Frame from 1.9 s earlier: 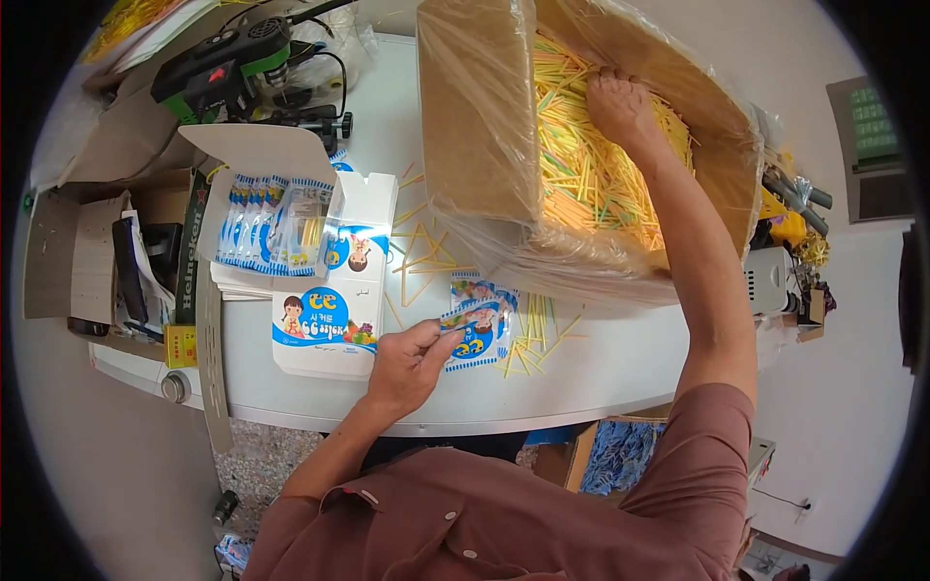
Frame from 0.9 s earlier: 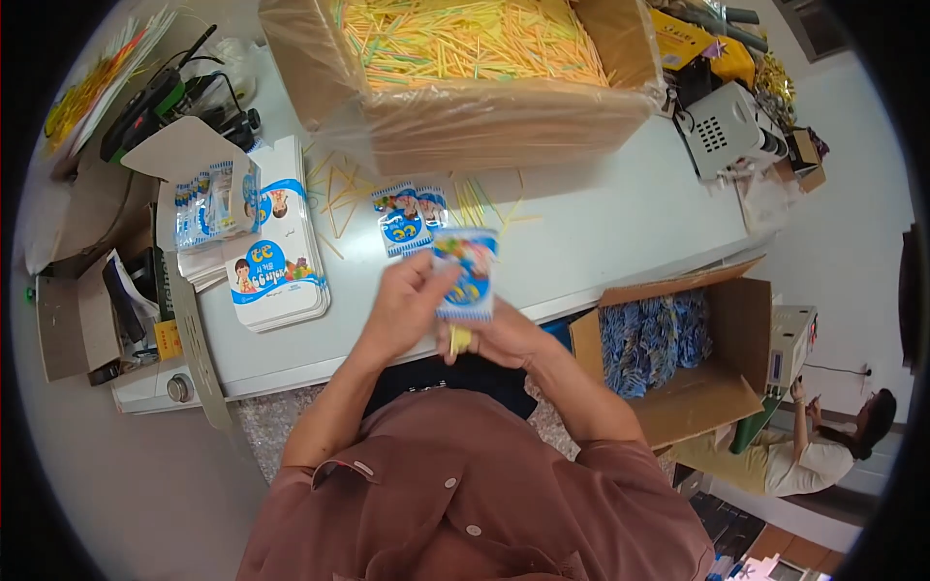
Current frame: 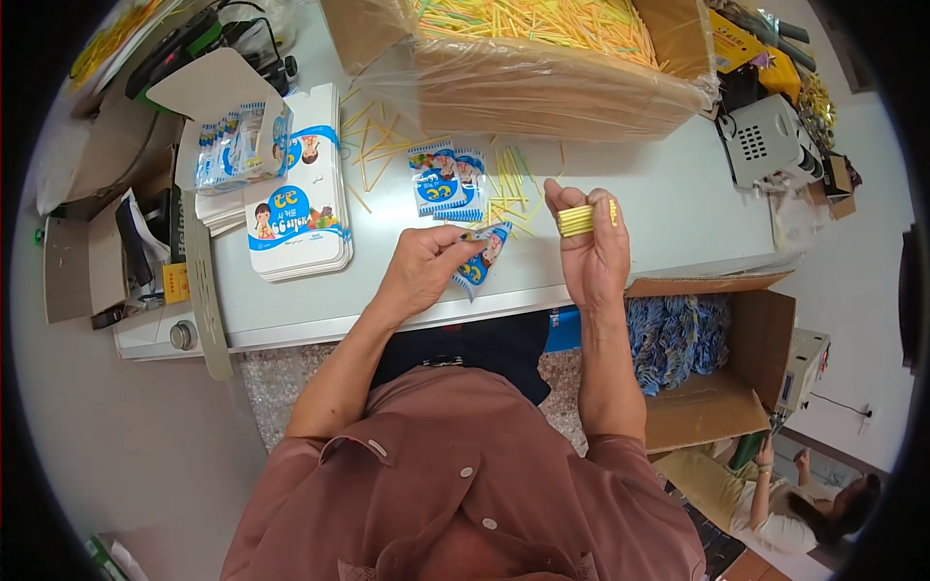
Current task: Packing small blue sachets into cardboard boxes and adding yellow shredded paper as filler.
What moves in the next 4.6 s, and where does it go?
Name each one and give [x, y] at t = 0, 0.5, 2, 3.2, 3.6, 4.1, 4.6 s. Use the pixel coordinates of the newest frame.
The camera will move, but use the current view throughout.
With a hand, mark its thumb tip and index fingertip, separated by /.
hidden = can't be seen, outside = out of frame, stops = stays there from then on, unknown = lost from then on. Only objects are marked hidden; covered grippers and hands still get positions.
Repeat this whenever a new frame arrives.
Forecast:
blue printed sachet: [481, 257] [482, 278] [471, 299] [474, 278] [603, 222] [632, 219] [632, 219]
bundle of yellow sticks: [584, 218] [538, 222] [506, 246] [480, 275] hidden hidden hidden
left hand: [476, 246]/[483, 250] [486, 266]/[490, 270] [470, 302]/[476, 300] [469, 284]/[465, 256] [432, 208]/[414, 216] [430, 185]/[416, 186] [424, 198]/[422, 191]
right hand: [607, 202]/[589, 197] [563, 204]/[539, 202] [523, 222]/[499, 226] [496, 277]/[496, 264] [595, 223]/[594, 215] [658, 179]/[678, 176] outside

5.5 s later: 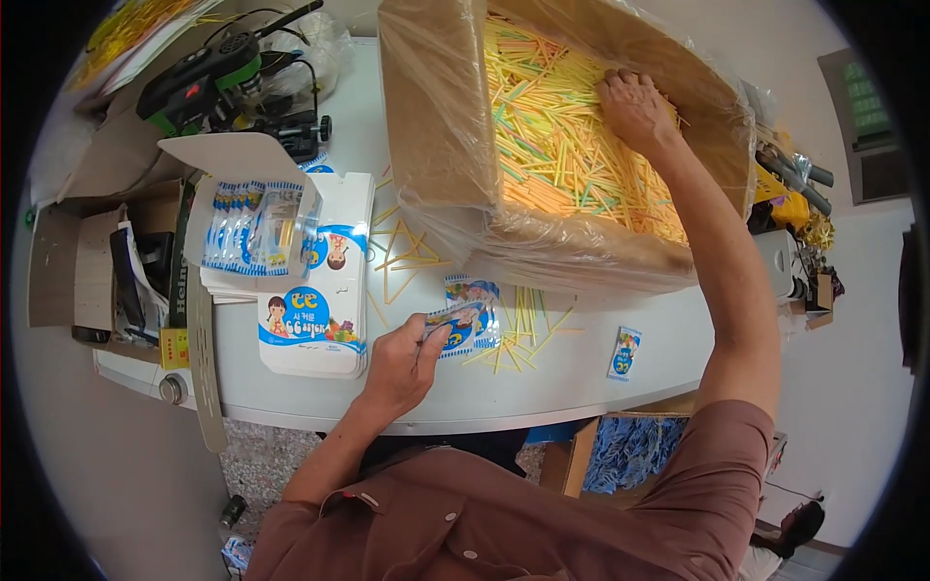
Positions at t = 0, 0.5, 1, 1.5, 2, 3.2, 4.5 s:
blue printed sachet: [456, 322] [438, 300] [538, 373] [494, 340] [509, 389] [509, 391] [499, 373]
bundle of yellow sticks: hidden [702, 183] [502, 407] [583, 359] [598, 370] [552, 368] [523, 348]
left hand: [444, 331]/[430, 339] [429, 309]/[438, 285] [529, 368]/[526, 374] [485, 336]/[484, 337] [497, 384]/[497, 382] [501, 380]/[505, 373] [491, 364]/[491, 341]
right hand: [617, 103]/[609, 89] [694, 191]/[664, 201] [515, 395]/[503, 392] [580, 355]/[575, 346] [618, 359]/[610, 346] [567, 357]/[551, 352] [568, 356]/[542, 343]

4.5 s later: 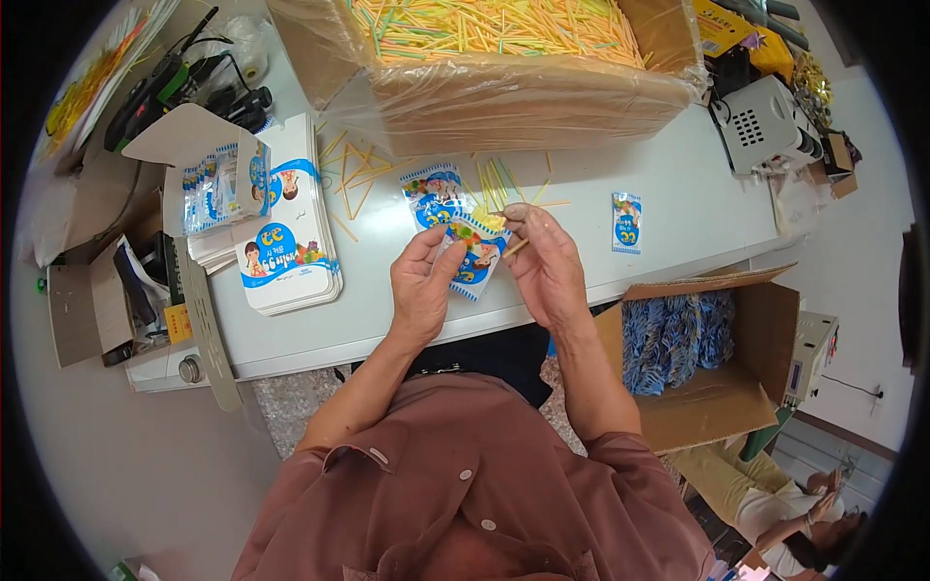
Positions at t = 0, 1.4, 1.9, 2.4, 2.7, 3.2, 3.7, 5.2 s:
blue printed sachet: [471, 254] [489, 248] [563, 239] [615, 214] stops
bundle of yellow sticks: [488, 221] [489, 243] hidden hidden hidden hidden hidden hidden
blue printed sachet: [434, 196] [434, 196] [434, 196] [434, 196] [445, 196] [484, 255] [484, 303] [476, 312]
left hand: [460, 247]/[459, 226] [478, 265]/[463, 222] [475, 255]/[468, 239] [423, 202]/[390, 205] [410, 193]/[391, 204] [429, 229]/[425, 243] [447, 273]/[450, 267] [450, 279]/[452, 266]
right hand: [538, 216]/[507, 211] [509, 262]/[505, 249] [556, 245]/[560, 231] [633, 217]/[643, 211] [609, 227]/[623, 225] [465, 274]/[470, 250] [467, 301]/[475, 296] [465, 311]/[468, 304]

